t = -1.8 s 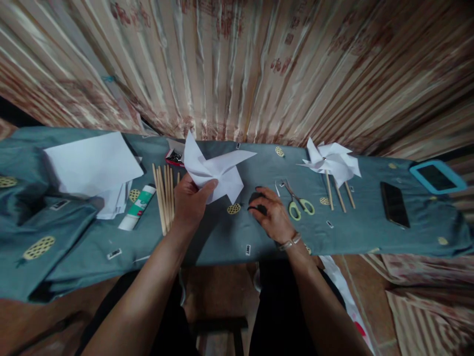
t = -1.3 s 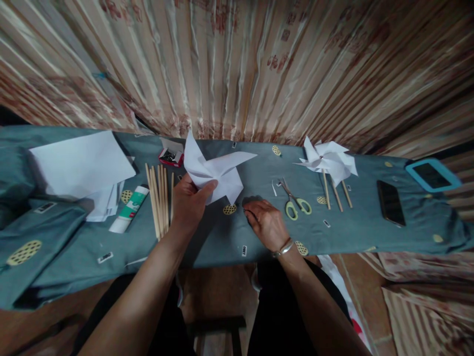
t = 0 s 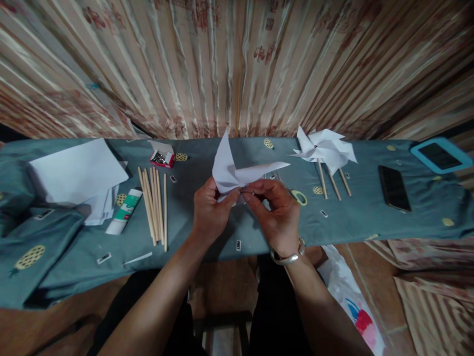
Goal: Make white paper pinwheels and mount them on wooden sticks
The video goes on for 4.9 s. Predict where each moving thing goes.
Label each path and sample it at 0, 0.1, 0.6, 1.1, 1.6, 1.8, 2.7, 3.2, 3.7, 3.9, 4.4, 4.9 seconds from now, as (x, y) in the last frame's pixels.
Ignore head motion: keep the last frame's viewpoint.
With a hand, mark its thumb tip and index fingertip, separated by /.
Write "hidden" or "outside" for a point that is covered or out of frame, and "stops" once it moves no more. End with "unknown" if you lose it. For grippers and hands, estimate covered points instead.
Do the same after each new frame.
left hand: (244, 189)/(238, 182) (244, 189)/(238, 181) (243, 191)/(240, 181) (241, 193)/(238, 182) (239, 193)/(238, 181) (239, 194)/(237, 185) (241, 196)/(238, 182) (240, 196)/(237, 190) stops
right hand: (246, 195)/(250, 189) (246, 196)/(250, 189) (247, 196)/(252, 191) (246, 196)/(249, 193) (244, 198)/(247, 195) (243, 197)/(247, 193) (243, 198)/(248, 193) (243, 198)/(248, 193) (243, 196)/(254, 183) (242, 196)/(257, 179) (240, 196)/(255, 181) (240, 197)/(250, 184)

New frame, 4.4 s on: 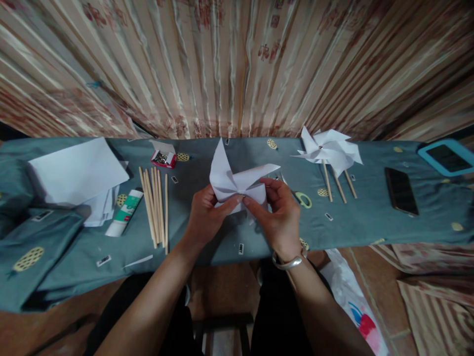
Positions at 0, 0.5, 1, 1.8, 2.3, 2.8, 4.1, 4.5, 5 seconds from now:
white paper pinwheel: (239, 189) (240, 190) (240, 191) (237, 195) (237, 197) (235, 198) (234, 197) stops
silver thumbtack: (244, 198) (244, 198) (244, 198) (243, 201) (242, 200) (239, 203) (238, 202) (234, 202) (233, 201)
left hand: (244, 197)/(240, 192) (248, 198)/(241, 193) (247, 199)/(241, 193) (244, 200)/(239, 198) (242, 200)/(238, 200) (242, 201)/(237, 198) (241, 201)/(237, 199) (236, 201)/(234, 198) (236, 201)/(232, 201)
right hand: (243, 199)/(259, 183) (244, 200)/(254, 186) (243, 200)/(253, 189) (243, 201)/(252, 187) (244, 202)/(252, 187) (242, 203)/(252, 187) (240, 201)/(246, 190) (236, 202)/(240, 193) (234, 201)/(237, 194)

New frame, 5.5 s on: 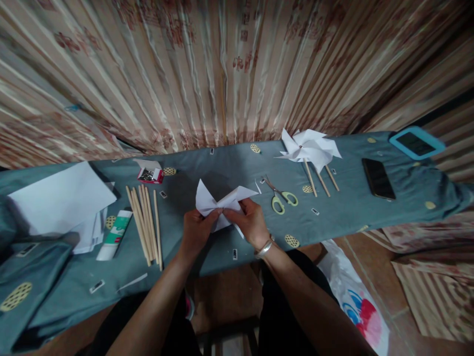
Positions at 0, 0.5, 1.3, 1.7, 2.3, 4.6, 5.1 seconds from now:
white paper pinwheel: (221, 206) (220, 206) (221, 205) (221, 207) (219, 208) (223, 237) (223, 235)
left hand: (222, 210)/(221, 210) (220, 210)/(220, 210) (222, 211)/(220, 206) (224, 213)/(221, 207) (223, 215)/(221, 209) (210, 225)/(215, 226) (210, 226)/(216, 230)

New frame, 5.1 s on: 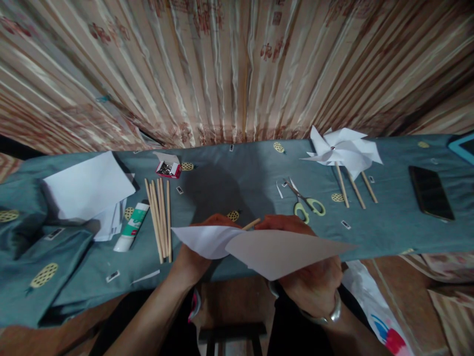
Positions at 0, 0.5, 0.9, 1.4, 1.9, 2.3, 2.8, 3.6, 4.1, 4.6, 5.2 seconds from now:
white paper pinwheel: (244, 244) (243, 246) (250, 239) (257, 235) (251, 239) (247, 235) (240, 231) (239, 228) (240, 229) (258, 213) (260, 213)
wooden stick: (250, 225) (249, 226) (252, 227) (251, 224) (241, 233) hidden hidden hidden hidden (227, 224) (232, 231)
left hand: (231, 232)/(235, 236) (232, 230)/(237, 237) (241, 240)/(234, 241) (236, 236)/(237, 235) (232, 241)/(237, 239) (232, 241)/(235, 240) (237, 242)/(234, 238) (238, 237)/(234, 232) (239, 241)/(236, 234) (220, 232)/(225, 229) (219, 242)/(224, 241)

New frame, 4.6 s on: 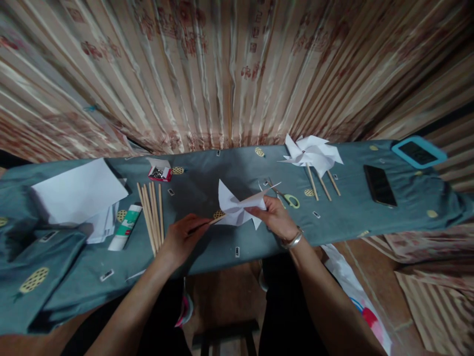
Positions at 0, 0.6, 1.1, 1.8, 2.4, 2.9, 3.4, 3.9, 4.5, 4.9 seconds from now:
white paper pinwheel: (242, 208) (243, 207) (241, 199) (223, 169) (228, 166) (229, 164) (240, 167) (234, 166) (236, 168) (231, 166)
wooden stick: (216, 220) (221, 224) (218, 219) (210, 200) (217, 208) (221, 205) (226, 208) (227, 205) (227, 210) (224, 206)
silver thumbtack: (244, 209) (246, 208) (244, 200) (223, 167) (229, 165) (230, 163) (240, 168) (235, 167) (237, 168) (232, 165)
left hand: (210, 226)/(214, 224) (209, 234)/(214, 234) (210, 227)/(212, 231) (208, 216)/(210, 211) (220, 212)/(221, 206) (225, 213)/(224, 205) (229, 217)/(226, 208) (228, 216)/(226, 209) (230, 216)/(229, 209) (228, 215)/(225, 207)
right hand: (244, 209)/(243, 208) (246, 209)/(243, 208) (247, 203)/(243, 195) (246, 195)/(241, 192) (235, 193)/(235, 196) (248, 184)/(246, 192) (257, 178)/(258, 179) (246, 185)/(249, 198) (232, 195)/(233, 202) (257, 182)/(250, 194)

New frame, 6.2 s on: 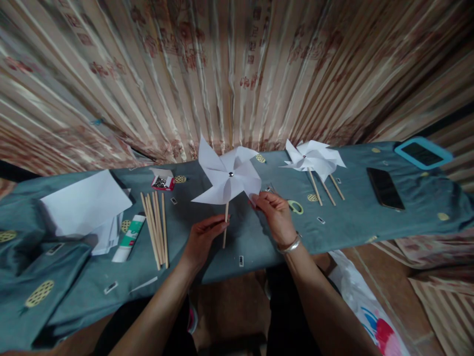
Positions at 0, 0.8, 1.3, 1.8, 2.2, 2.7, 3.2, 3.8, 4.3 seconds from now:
white paper pinwheel: (230, 175) (233, 175) (236, 176) (236, 176) (241, 180) (237, 177) stops
wooden stick: (227, 213) (228, 213) (229, 220) (228, 216) (231, 220) (229, 215) (228, 214) (228, 227) (228, 221)
silver thumbtack: (231, 174) (234, 174) (237, 175) (236, 175) (241, 179) (238, 176) stops
right hand: (252, 196)/(253, 203) (232, 214)/(233, 218) (250, 200)/(248, 207) (250, 201)/(245, 211) (266, 188)/(266, 184) (259, 193)/(260, 196) (252, 200)/(251, 207) (243, 208)/(242, 215) (245, 205)/(244, 215)

